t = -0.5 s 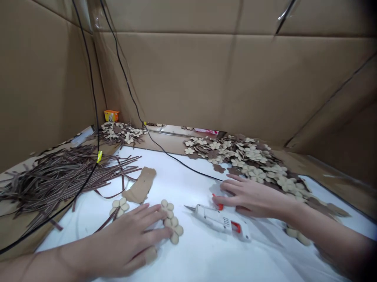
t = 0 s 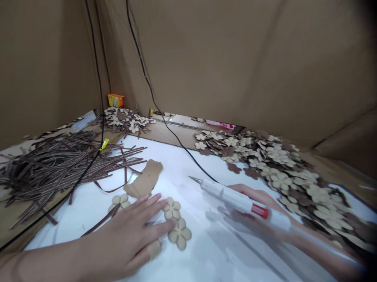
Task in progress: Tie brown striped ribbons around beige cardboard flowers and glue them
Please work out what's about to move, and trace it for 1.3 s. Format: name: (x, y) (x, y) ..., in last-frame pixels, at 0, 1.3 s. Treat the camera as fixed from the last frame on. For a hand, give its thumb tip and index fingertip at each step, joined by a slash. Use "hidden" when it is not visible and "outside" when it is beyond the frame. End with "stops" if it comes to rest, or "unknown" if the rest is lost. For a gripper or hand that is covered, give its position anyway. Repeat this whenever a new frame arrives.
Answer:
white hot glue gun with orange trigger: (242, 204) (232, 228)
right hand: (236, 211)/(226, 196) (227, 221)/(222, 219)

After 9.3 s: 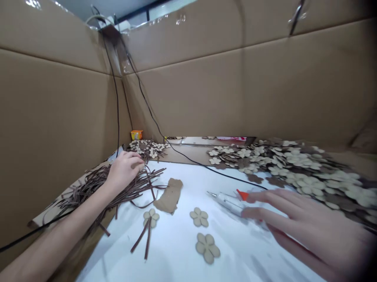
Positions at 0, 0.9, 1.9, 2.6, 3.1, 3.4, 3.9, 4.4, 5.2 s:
white hot glue gun with orange trigger: (234, 205) (243, 206) stops
brown striped ribbon: hidden (205, 235) (226, 238) (227, 242) (228, 241) (227, 246) (229, 238) (230, 237) (231, 243)
left hand: (143, 164)/(144, 165) (219, 230)/(221, 231) (233, 241)/(227, 224) (236, 241)/(234, 245) (235, 244)/(232, 242) (236, 242)/(228, 244) (232, 233)/(231, 243) (233, 232)/(235, 246) (239, 245)/(242, 266)
right hand: (266, 220)/(240, 219) (229, 207)/(219, 217) (230, 227)/(233, 229) (231, 243)/(237, 234) (226, 242)/(236, 237) (232, 240)/(228, 237) (231, 228)/(228, 232) (228, 221)/(228, 229) (234, 227)/(230, 229)

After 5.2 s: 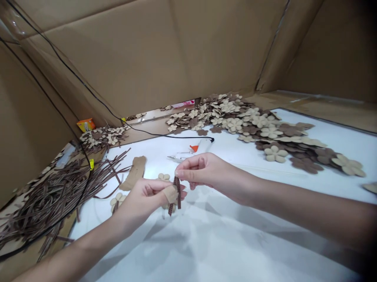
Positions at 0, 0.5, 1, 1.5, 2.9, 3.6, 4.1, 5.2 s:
brown striped ribbon: (177, 190) (177, 188) (179, 195) (176, 198) (173, 199) (170, 192) (170, 192) (171, 187)
left hand: (183, 188)/(188, 202) (180, 186)/(186, 191) (181, 188)/(188, 200) (181, 188)/(186, 196) (179, 187)/(180, 192) (173, 184)/(174, 194) (169, 181)/(174, 195) (173, 186)/(176, 193)
right hand: (175, 176)/(175, 179) (175, 172)/(175, 179) (173, 180)/(174, 185) (171, 180)/(168, 180) (172, 184)/(174, 189) (172, 177)/(176, 192) (171, 176)/(174, 186) (171, 177)/(172, 190)

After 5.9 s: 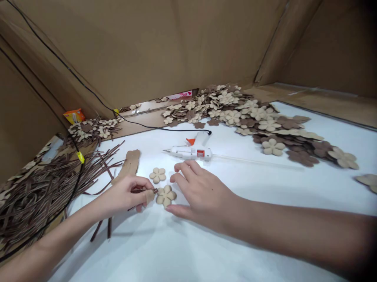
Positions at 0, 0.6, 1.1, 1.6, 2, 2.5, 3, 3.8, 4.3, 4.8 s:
brown striped ribbon: (144, 191) (144, 195) (146, 197) (151, 197) stops
beige cardboard flower: (166, 196) (161, 197) (161, 196) (160, 196) (161, 196) (160, 194) (162, 196) (162, 197) (160, 197) (152, 196)
left hand: (155, 194)/(154, 200) (157, 195)/(153, 203) (161, 198)/(154, 208) (164, 198)/(158, 211) (161, 198)/(159, 210) (162, 198)/(159, 209) (162, 198)/(160, 210) (158, 199)/(154, 207) (159, 200)/(149, 205) (155, 201)/(149, 208)
right hand: (169, 207)/(175, 184) (168, 203)/(170, 186) (175, 194)/(164, 193) (164, 196)/(164, 199) (165, 194)/(165, 199) (161, 194)/(165, 200) (167, 195)/(168, 200) (166, 196)/(168, 201) (168, 197)/(169, 200) (169, 197)/(159, 198)

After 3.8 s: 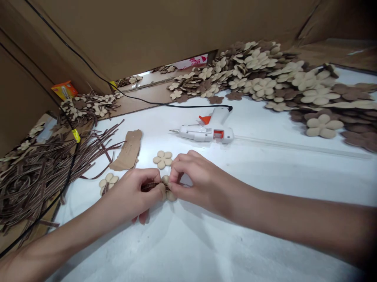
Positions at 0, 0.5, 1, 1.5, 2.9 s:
left hand: (163, 189)/(158, 197) (164, 190)/(152, 196) (160, 190)/(153, 198) (158, 192)/(154, 197) (155, 205)/(168, 187)
right hand: (173, 185)/(176, 191) (174, 186)/(177, 190) (177, 188)/(165, 188) (176, 190)/(167, 191) (177, 186)/(170, 188)

